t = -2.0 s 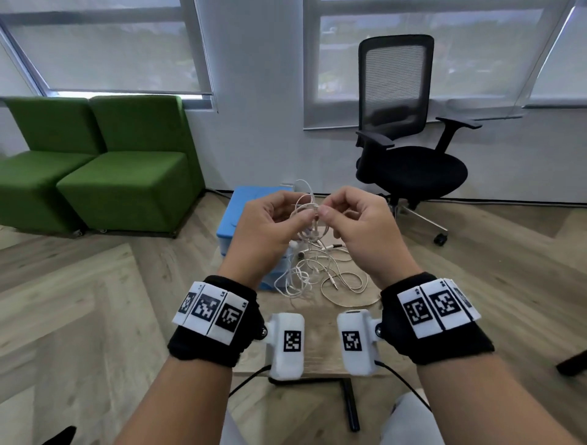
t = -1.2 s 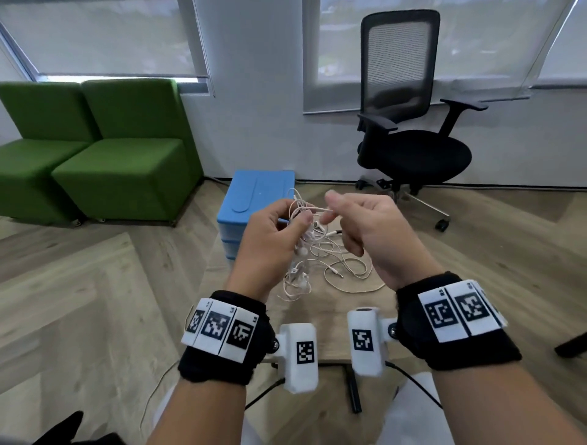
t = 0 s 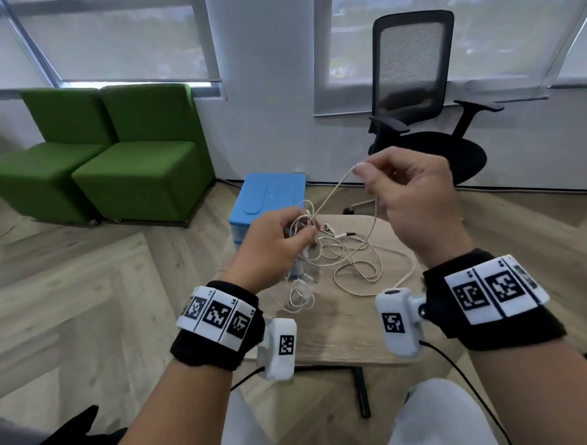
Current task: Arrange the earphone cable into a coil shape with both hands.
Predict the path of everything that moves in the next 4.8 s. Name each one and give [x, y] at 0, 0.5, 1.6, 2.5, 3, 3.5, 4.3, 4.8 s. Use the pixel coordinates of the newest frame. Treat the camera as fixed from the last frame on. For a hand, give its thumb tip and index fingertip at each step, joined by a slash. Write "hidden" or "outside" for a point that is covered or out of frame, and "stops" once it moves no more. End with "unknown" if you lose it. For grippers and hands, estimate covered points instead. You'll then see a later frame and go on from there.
white wired earphones: [307, 234] [302, 229] [295, 222] [303, 221] [310, 222] [302, 222] [302, 217] [299, 218]
left hand: [313, 228]/[320, 230] [313, 209]/[315, 224] [289, 196]/[296, 198] [292, 197]/[305, 188] [314, 209]/[311, 213] [302, 193]/[306, 203] [313, 179]/[318, 191] [307, 186]/[313, 199]
right hand: [358, 165]/[355, 174] [320, 213]/[312, 199] [345, 231]/[336, 224] [319, 229]/[321, 240] [345, 168]/[340, 169] [362, 160]/[336, 155] [334, 192]/[325, 149] [402, 156]/[391, 160]

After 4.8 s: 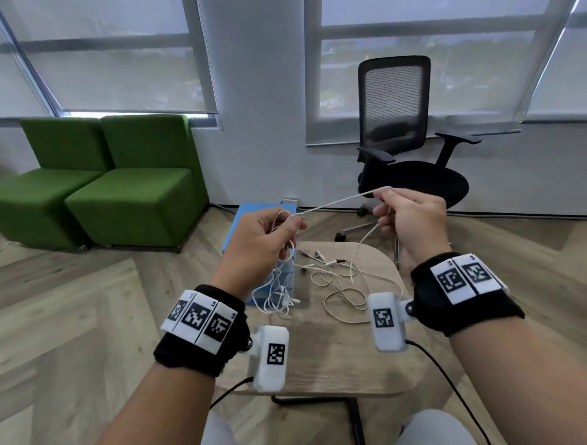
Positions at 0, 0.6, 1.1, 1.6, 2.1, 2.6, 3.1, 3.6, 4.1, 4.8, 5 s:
white wired earphones: [288, 248] [289, 253] [283, 259] [267, 258] [280, 251] [284, 247] [294, 244] [295, 242] [293, 234] [294, 237] [293, 242]
left hand: [295, 218]/[301, 231] [295, 218]/[298, 230] [294, 226]/[292, 239] [273, 217]/[277, 228] [274, 203]/[284, 197] [267, 207]/[287, 196] [278, 232]/[299, 198] [292, 231]/[299, 200] [298, 201]/[295, 188] [297, 218]/[295, 218] [295, 219]/[296, 220]
right hand: [383, 191]/[373, 194] [320, 240]/[310, 206] [372, 195]/[360, 197] [367, 240]/[363, 246] [312, 257]/[307, 254] [306, 270]/[299, 269] [310, 256]/[300, 257] [308, 211]/[316, 216] [332, 200]/[328, 201] [350, 186]/[345, 193] [351, 192]/[343, 201]

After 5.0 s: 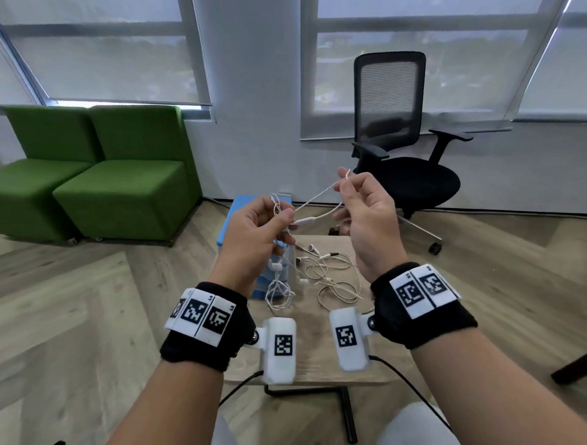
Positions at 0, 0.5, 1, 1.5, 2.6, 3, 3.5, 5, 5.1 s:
white wired earphones: [289, 234] [289, 247] [288, 255] [289, 256] [284, 251] [280, 249] [269, 248] [296, 269] [298, 264]
left hand: [290, 211]/[292, 212] [299, 222]/[299, 221] [297, 219]/[300, 220] [297, 220]/[301, 220] [290, 220]/[294, 219] [287, 217]/[289, 218] [269, 195]/[280, 199] [294, 244]/[306, 249] [292, 239]/[303, 254]
right hand: [346, 184]/[339, 193] [304, 225]/[309, 236] [303, 227]/[298, 219] [320, 223]/[315, 205] [337, 214]/[341, 184] [346, 184]/[338, 189] [336, 259]/[335, 269] [329, 229]/[328, 245] [326, 241]/[324, 255]

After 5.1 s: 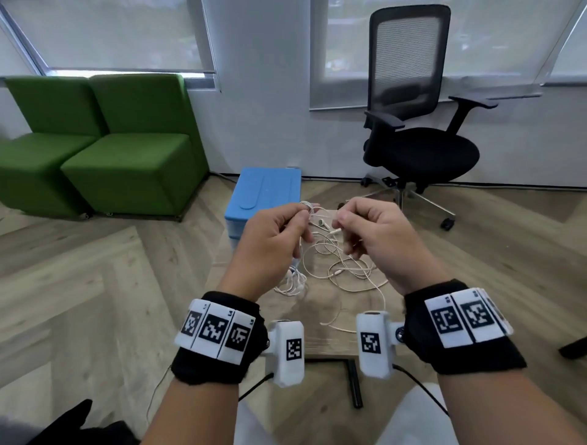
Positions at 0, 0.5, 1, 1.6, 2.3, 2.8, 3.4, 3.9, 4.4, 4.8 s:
white wired earphones: [310, 239] [308, 241] [313, 236] [305, 233] [293, 225] [287, 221] [315, 233] [305, 234] [305, 235] [293, 232]
left hand: [303, 212]/[315, 228] [313, 213]/[314, 218] [304, 206]/[307, 192] [302, 210]/[298, 205] [275, 195]/[264, 186] [270, 182]/[264, 174] [316, 218]/[318, 220] [310, 213]/[298, 216] [299, 206]/[302, 204] [282, 198]/[292, 198]
right hand: [340, 215]/[337, 229] [317, 207]/[317, 221] [326, 206]/[325, 220] [350, 188]/[339, 203] [368, 191]/[354, 199] [349, 179]/[340, 196] [381, 146]/[368, 150] [364, 183]/[354, 175] [313, 210]/[324, 221] [334, 199]/[343, 214]

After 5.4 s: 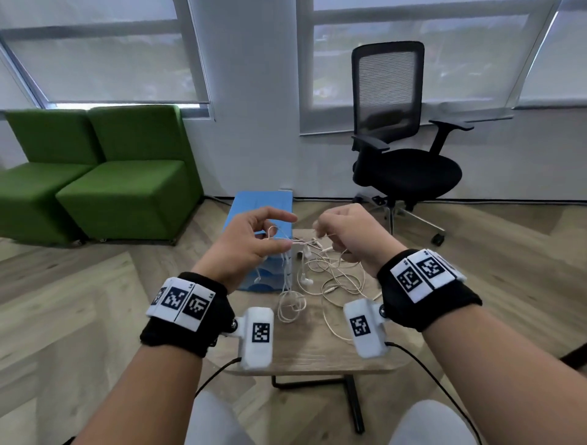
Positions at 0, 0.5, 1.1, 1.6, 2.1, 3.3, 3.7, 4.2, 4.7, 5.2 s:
white wired earphones: [290, 257] [299, 249] [303, 257] [294, 247] [280, 243] [285, 255] [286, 256] [286, 264] [286, 255] [288, 262]
left hand: [291, 244]/[295, 221] [286, 211]/[296, 232] [311, 224]/[315, 235] [298, 226]/[295, 201] [278, 207]/[283, 189] [274, 219]/[288, 220] [276, 225]/[291, 229] [296, 221]/[301, 209] [296, 207]/[304, 225] [299, 223]/[306, 222]
right hand: [316, 227]/[323, 236] [321, 199]/[330, 230] [337, 195]/[334, 222] [345, 201]/[344, 222] [324, 232]/[330, 254] [342, 192]/[349, 204] [355, 139]/[356, 155] [336, 221]/[323, 215] [344, 224]/[334, 213] [346, 161]/[352, 166]

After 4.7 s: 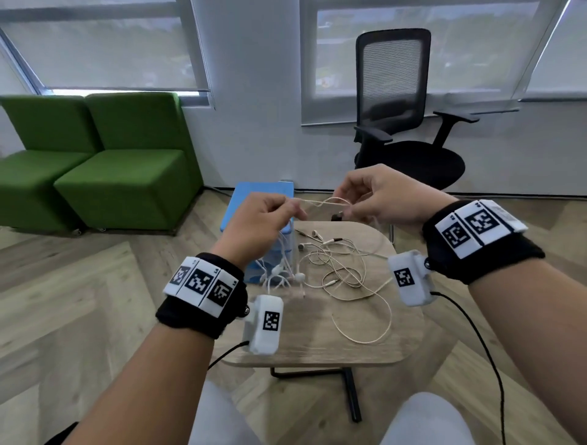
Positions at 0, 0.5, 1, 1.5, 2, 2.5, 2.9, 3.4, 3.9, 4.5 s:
white wired earphones: [287, 248] [289, 255] [300, 247] [288, 260] [292, 250] [293, 251] [298, 245] [315, 256] [315, 261] [316, 254]
left hand: [298, 199]/[305, 217] [300, 215]/[308, 214] [315, 199]/[318, 211] [300, 220]/[307, 220] [293, 207]/[302, 200] [291, 229]/[303, 196] [295, 231]/[306, 195] [296, 242]/[295, 224] [269, 231]/[279, 220] [255, 225]/[260, 211]
right hand: [347, 217]/[336, 206] [350, 151]/[356, 158] [331, 130]/[336, 135] [381, 141]/[375, 145] [338, 203]/[336, 203] [351, 247]/[345, 241] [300, 231]/[298, 239] [323, 231]/[323, 233] [354, 217]/[345, 223] [394, 205]/[378, 212]

